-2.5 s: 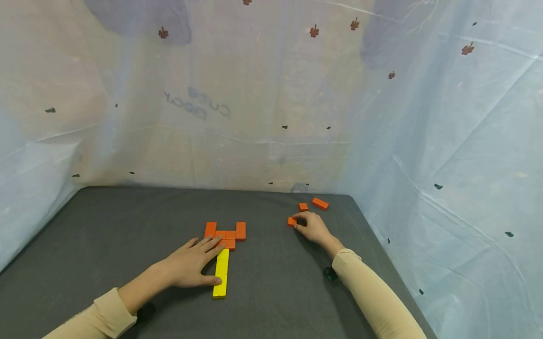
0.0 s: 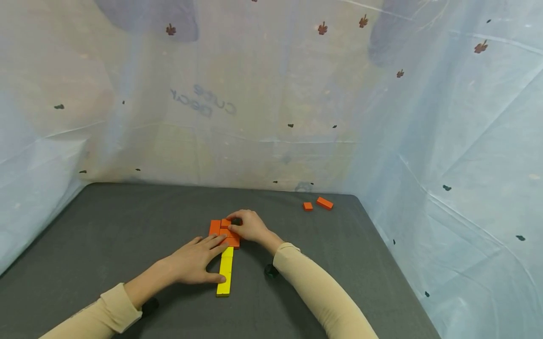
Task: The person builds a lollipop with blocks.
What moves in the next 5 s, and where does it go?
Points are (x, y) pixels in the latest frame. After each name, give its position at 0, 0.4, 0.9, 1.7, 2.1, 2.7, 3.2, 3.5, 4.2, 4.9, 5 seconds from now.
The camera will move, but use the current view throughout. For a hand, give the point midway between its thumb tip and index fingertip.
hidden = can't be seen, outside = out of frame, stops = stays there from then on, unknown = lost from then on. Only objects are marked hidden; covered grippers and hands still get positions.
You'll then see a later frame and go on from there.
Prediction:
small square orange block: (308, 206) (308, 206) (308, 206) (308, 206) (307, 206) (307, 205) (305, 207) (303, 208) (296, 208) (265, 208) (261, 210)
right hand: (223, 224) (223, 224) (225, 222) (272, 209) (293, 206) (305, 206) (304, 209) (302, 210) (294, 209) (262, 211) (258, 213)

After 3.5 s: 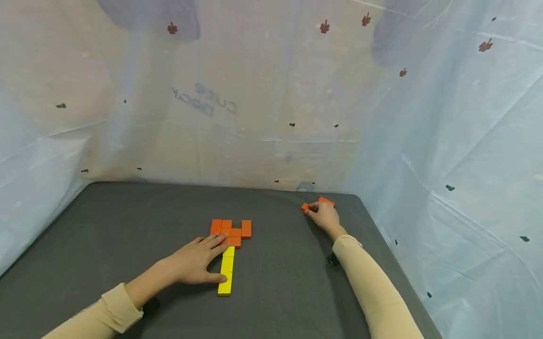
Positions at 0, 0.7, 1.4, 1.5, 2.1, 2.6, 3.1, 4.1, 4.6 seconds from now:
small square orange block: (305, 207) (297, 208) (266, 208) (262, 210) (241, 219) (236, 222) stops
right hand: (303, 210) (295, 208) (264, 210) (259, 212) (239, 221) (234, 223) (234, 225) (250, 216) (284, 207)

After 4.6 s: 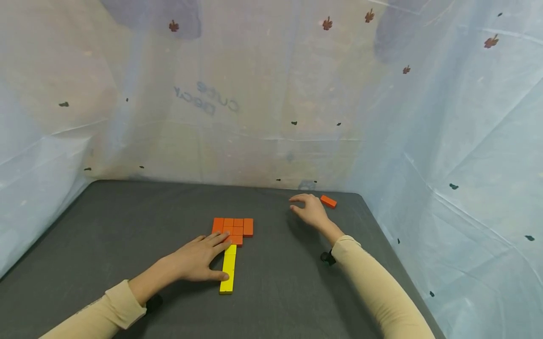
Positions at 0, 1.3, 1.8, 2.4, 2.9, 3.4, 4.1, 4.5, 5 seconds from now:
long orange block: (328, 201) (328, 201) (328, 201) (326, 203) (322, 198) (301, 196) (264, 201) (247, 206) (236, 211)
right hand: (286, 205) (328, 200) (328, 203) (327, 204) (323, 199) (301, 199) (264, 205) (247, 209) (236, 212)

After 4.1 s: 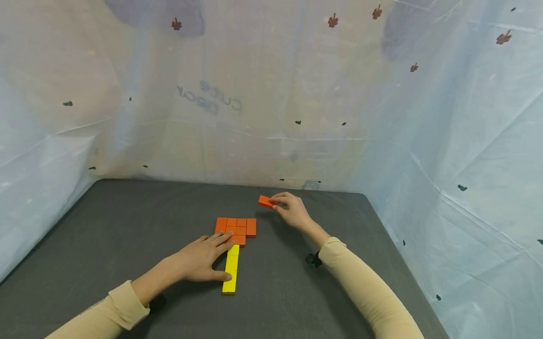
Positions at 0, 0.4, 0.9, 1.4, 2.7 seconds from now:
long orange block: (267, 202) (250, 206) (240, 211) stops
right hand: (267, 205) (251, 209) (239, 212) (236, 215) (242, 203)

